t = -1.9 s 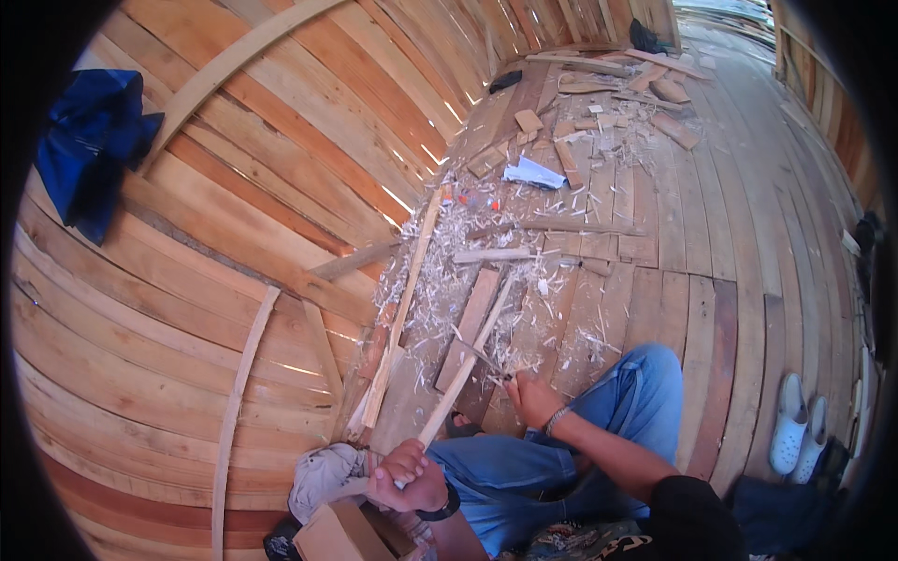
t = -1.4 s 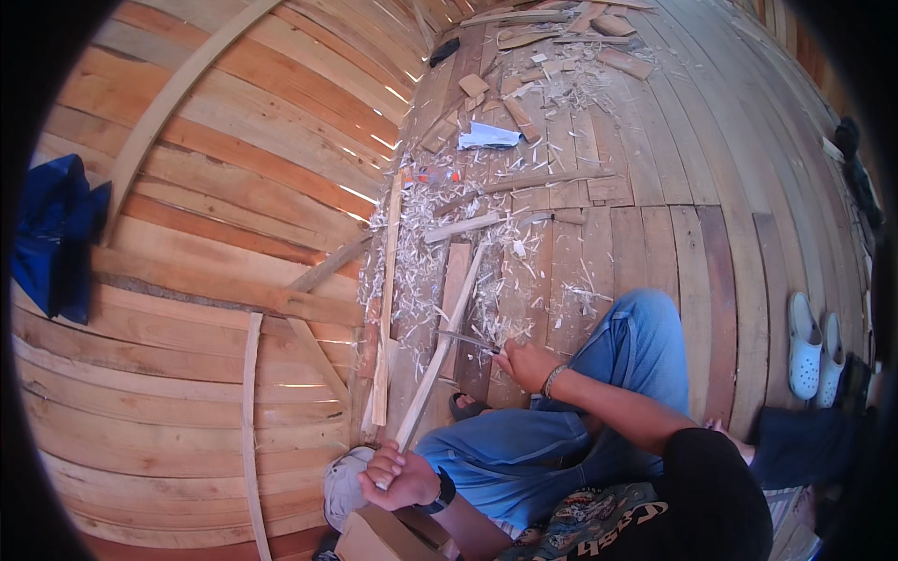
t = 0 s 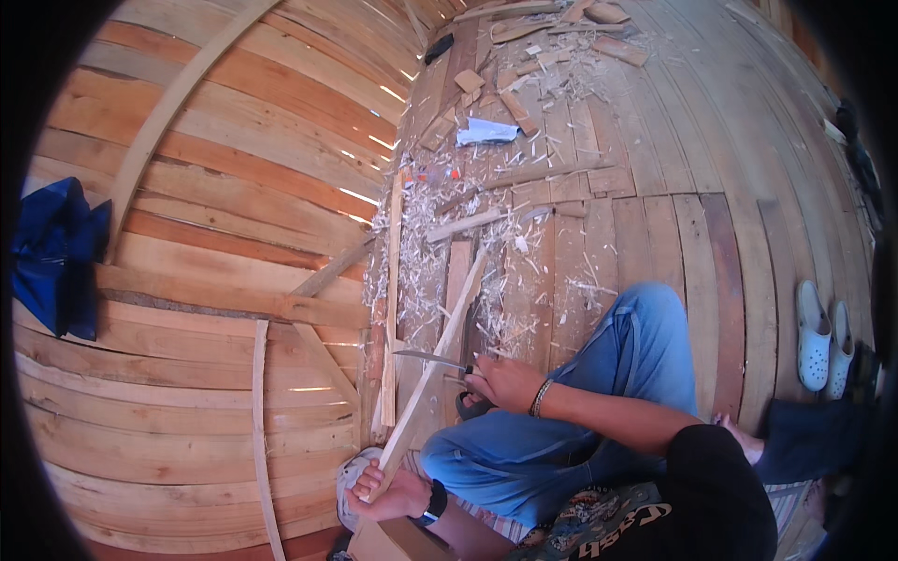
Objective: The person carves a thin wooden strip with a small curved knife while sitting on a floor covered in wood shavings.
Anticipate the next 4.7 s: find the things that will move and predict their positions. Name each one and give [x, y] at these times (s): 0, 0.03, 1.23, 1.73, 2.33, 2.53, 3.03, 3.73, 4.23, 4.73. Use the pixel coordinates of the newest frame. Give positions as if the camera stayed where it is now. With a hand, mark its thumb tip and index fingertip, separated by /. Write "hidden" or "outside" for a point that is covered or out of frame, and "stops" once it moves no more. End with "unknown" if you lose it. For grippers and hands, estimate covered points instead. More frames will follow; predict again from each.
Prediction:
small curved knife: [449, 362] [444, 369] [456, 362] [457, 366] [440, 381] [442, 364] [457, 358] [475, 343] stops

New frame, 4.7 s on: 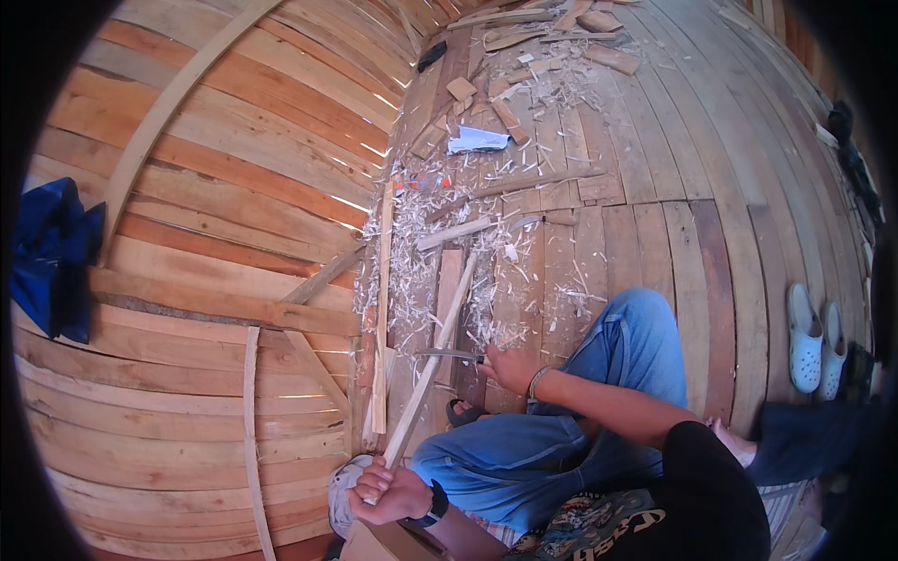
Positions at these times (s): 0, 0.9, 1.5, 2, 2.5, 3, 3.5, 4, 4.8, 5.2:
small curved knife: [464, 355] [453, 371] [449, 371] [448, 379] [447, 377] [444, 387] [443, 386] [442, 383] [447, 382] [453, 368]

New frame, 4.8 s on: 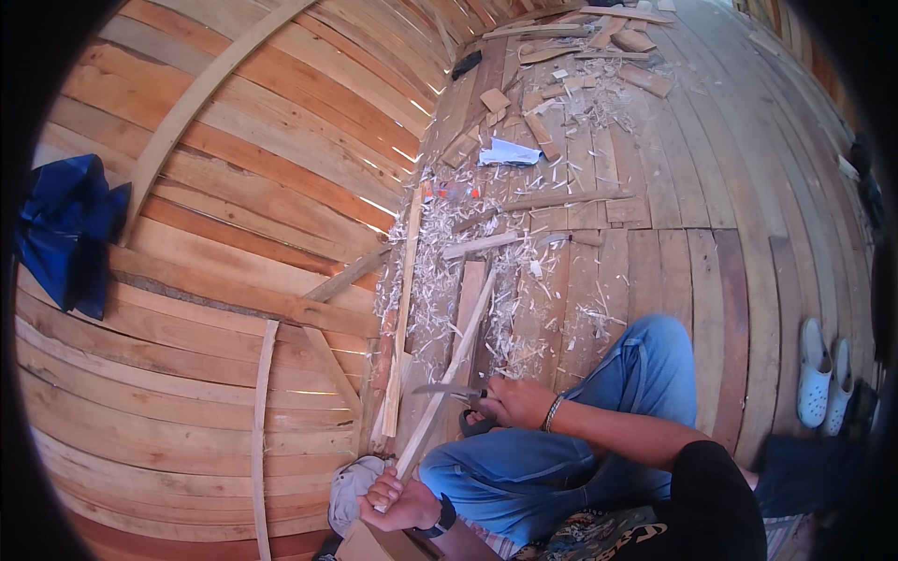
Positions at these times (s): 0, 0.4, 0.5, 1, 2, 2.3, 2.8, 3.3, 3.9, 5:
small curved knife: [466, 391] [474, 378] [460, 390] [460, 398] [458, 404] [458, 392] [474, 374] [474, 377] [462, 389] [486, 362]
right hand: [492, 384]/[507, 377] [486, 400]/[503, 393] [483, 396]/[500, 389] [488, 390]/[506, 384] [484, 411]/[496, 400] [482, 408]/[492, 397] [494, 390]/[508, 383] [494, 392]/[510, 381] [487, 398]/[501, 385] [502, 376]/[519, 367]

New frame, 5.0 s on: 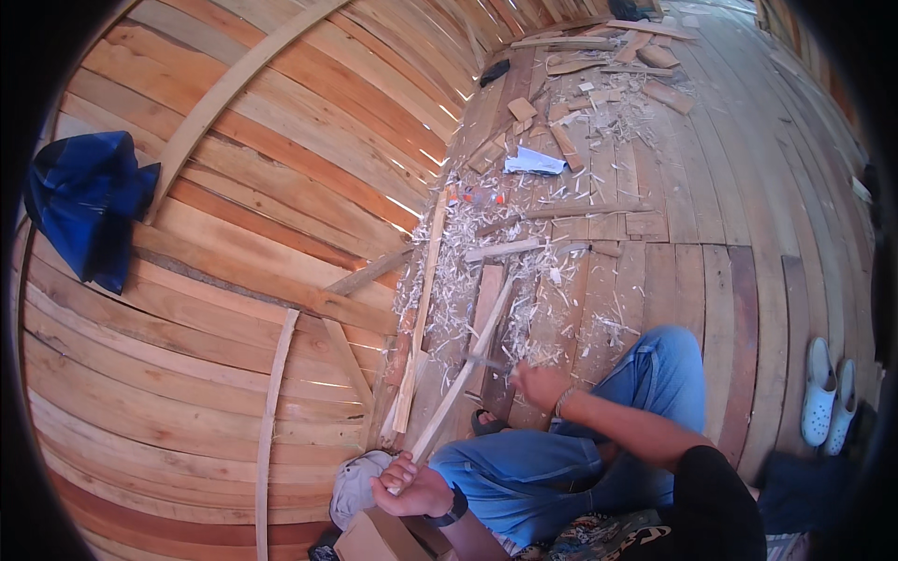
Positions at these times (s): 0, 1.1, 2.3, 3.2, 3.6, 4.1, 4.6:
thin pale wooden strip: [463, 376] [453, 380] [448, 391] [459, 388] [467, 389] [473, 386] [459, 391]
small curved knife: [498, 366] [474, 370] [486, 370] [468, 382] [495, 382] [494, 379] [485, 386]
left hand: [367, 480]/[395, 488] [354, 498]/[378, 502] [369, 512]/[389, 511] [378, 516]/[406, 519] [399, 521]/[420, 523] [405, 520]/[426, 522] [368, 511]/[392, 515]
right hand: [513, 380]/[529, 372] [495, 395]/[507, 385] [502, 382]/[516, 379] [491, 400]/[506, 395] [508, 404]/[524, 398] [511, 394]/[526, 388] [499, 399]/[514, 392]

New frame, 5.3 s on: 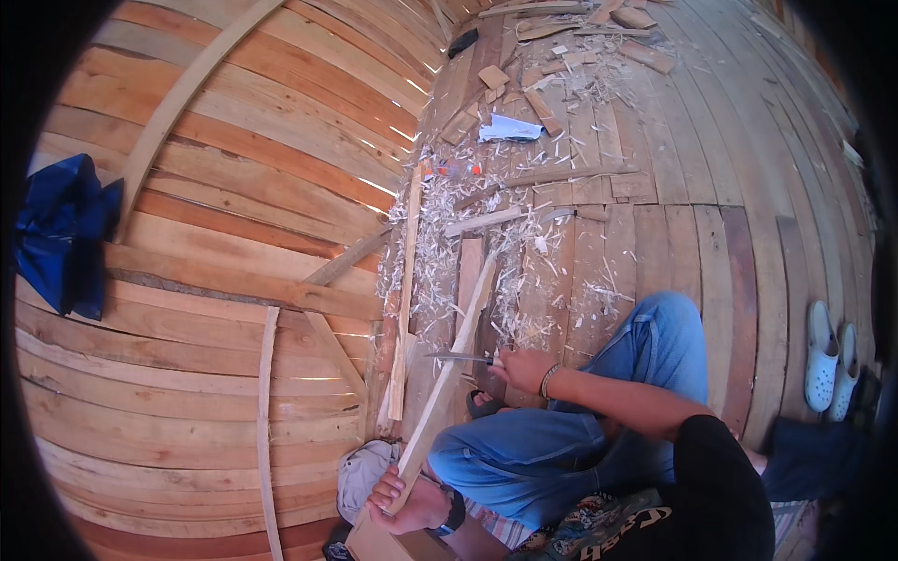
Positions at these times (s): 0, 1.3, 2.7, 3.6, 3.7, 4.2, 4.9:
thin pale wooden strip: [452, 369] [446, 380] [451, 374] [446, 375] [446, 380] [460, 386] [471, 392]
small curved knife: [474, 358] [467, 367] [478, 364] [458, 378] [477, 361] [471, 398] [497, 370]
left hand: [364, 506]/[388, 509] [366, 507]/[391, 510] [366, 512]/[389, 515] [364, 517]/[386, 521] [365, 515]/[386, 519] [351, 519]/[367, 521] [371, 523]/[385, 522]
right hand: [487, 376]/[505, 369] [482, 378]/[500, 368] [492, 382]/[506, 368] [483, 391]/[495, 374] [486, 385]/[499, 371] [495, 411]/[507, 401] [516, 385]/[524, 401]

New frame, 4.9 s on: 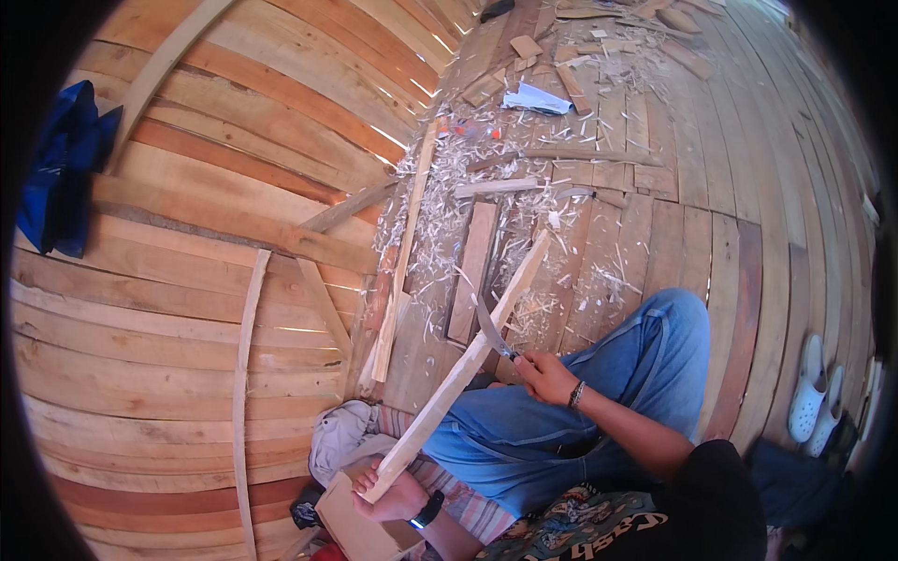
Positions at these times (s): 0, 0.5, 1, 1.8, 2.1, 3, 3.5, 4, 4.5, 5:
thin pale wooden strip: [470, 362] [476, 357] [482, 362] [488, 361] [414, 361] [395, 267] [382, 280] [379, 283] stops
small curved knife: [500, 342] [505, 348] [503, 366] [536, 352] [529, 308] [511, 228] [518, 230] [513, 225] [515, 232] [500, 238]
left hand: [349, 493]/[364, 493] [358, 496]/[378, 498] [373, 505]/[397, 505] [416, 507]/[447, 496] [349, 416]/[401, 408] [304, 189]/[360, 205] [293, 204]/[345, 221] [290, 210]/[338, 226] [280, 237]/[324, 248] [274, 253]/[318, 262]
right hand: [517, 360]/[522, 378] [523, 366]/[523, 384] [523, 388]/[535, 379] [545, 373]/[554, 369] [542, 341]/[550, 335] [526, 260]/[536, 263] [524, 266]/[532, 275] [516, 270]/[524, 278] [514, 277]/[523, 285] [508, 278]/[517, 288]

